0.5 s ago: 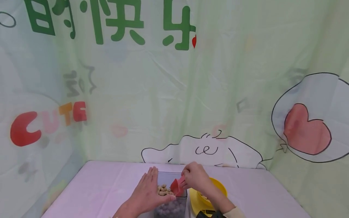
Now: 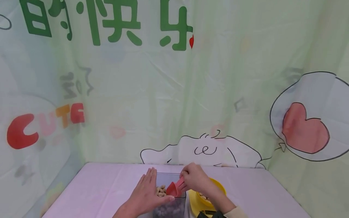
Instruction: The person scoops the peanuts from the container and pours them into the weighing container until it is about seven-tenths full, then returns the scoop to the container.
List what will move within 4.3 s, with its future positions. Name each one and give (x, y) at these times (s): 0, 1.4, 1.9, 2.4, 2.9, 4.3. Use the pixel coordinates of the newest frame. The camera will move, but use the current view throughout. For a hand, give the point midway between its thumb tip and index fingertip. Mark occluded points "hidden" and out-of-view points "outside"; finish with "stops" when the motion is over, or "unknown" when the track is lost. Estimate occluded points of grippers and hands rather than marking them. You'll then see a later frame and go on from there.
pink plastic scoop: (176, 187) (169, 191) (170, 189) (173, 187) (174, 186) (193, 179)
scoopful of peanuts: hidden hidden hidden (163, 191) (164, 190) (182, 179)
right hand: (188, 177) (181, 184) (184, 181) (188, 179) (194, 177) (217, 171)

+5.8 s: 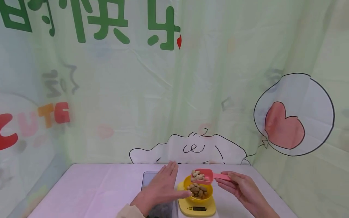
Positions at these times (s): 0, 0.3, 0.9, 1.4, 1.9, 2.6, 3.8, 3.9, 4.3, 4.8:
pink plastic scoop: (209, 176) (213, 177) (216, 180) (214, 179) (215, 177) (216, 177) (190, 171) (187, 171) (176, 174) (167, 182)
scoopful of peanuts: (198, 176) (202, 177) (205, 180) (204, 182) (196, 189) (196, 189) (196, 189) (196, 189) (196, 189) hidden
left hand: (192, 177) (201, 180) (203, 185) (201, 189) (201, 189) (201, 188) (173, 167) (170, 168) (162, 173) (159, 179)
right hand: (233, 171) (237, 172) (240, 175) (236, 174) (235, 173) (237, 172) (214, 165) (210, 165) (198, 168) (185, 173)

